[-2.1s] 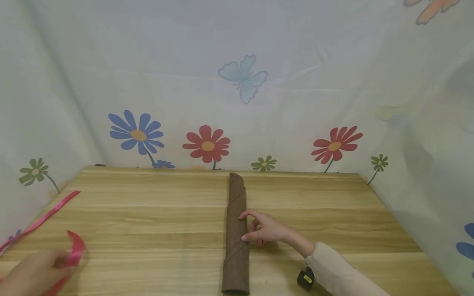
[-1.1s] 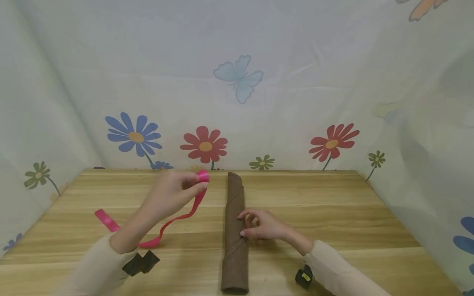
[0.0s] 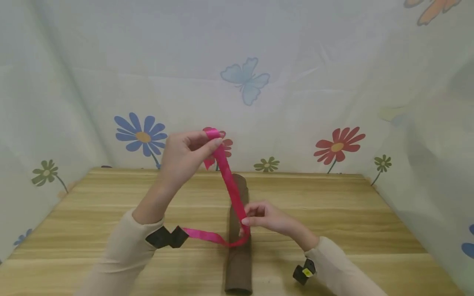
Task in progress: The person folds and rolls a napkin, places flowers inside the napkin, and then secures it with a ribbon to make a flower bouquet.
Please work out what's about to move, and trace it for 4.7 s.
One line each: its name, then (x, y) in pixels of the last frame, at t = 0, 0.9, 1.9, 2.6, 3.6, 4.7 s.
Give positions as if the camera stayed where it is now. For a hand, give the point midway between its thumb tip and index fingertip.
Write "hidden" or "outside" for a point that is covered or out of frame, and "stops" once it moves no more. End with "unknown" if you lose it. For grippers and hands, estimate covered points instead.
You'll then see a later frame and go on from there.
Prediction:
pink satin ribbon: (244, 224) (245, 195) (257, 199) (248, 180) (243, 168) (252, 199)
left hand: (217, 142) (176, 198) (252, 203) (211, 187) (207, 168) (200, 196)
right hand: (238, 221) (268, 195) (257, 196) (273, 176) (257, 167) (261, 199)

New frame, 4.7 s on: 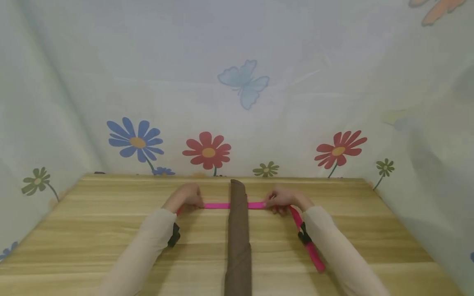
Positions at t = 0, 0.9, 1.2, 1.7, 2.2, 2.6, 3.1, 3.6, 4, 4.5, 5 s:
pink satin ribbon: (252, 206) (253, 235) (253, 235) (252, 234) (251, 232) (250, 230) (226, 233) (223, 226) (233, 223) (239, 222) (237, 224)
left hand: (198, 203) (182, 235) (175, 235) (162, 226) (162, 217) (168, 212) (175, 214) (179, 211) (210, 185) (268, 183) (260, 197)
right hand: (261, 205) (279, 239) (291, 240) (313, 229) (310, 208) (274, 186) (208, 181) (205, 194) (253, 201) (302, 205) (305, 206)

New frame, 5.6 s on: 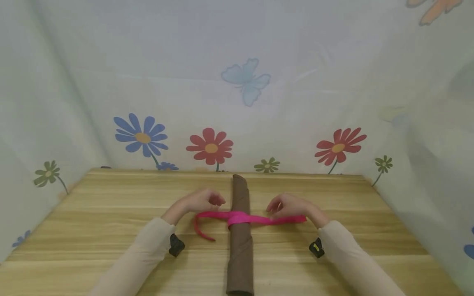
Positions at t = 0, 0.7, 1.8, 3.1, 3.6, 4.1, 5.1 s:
left hand: (218, 205) (216, 213) (217, 206) (229, 200) (226, 202) stops
right hand: (264, 214) (270, 223) (253, 193) (234, 187) (236, 199) (253, 212) (249, 219)

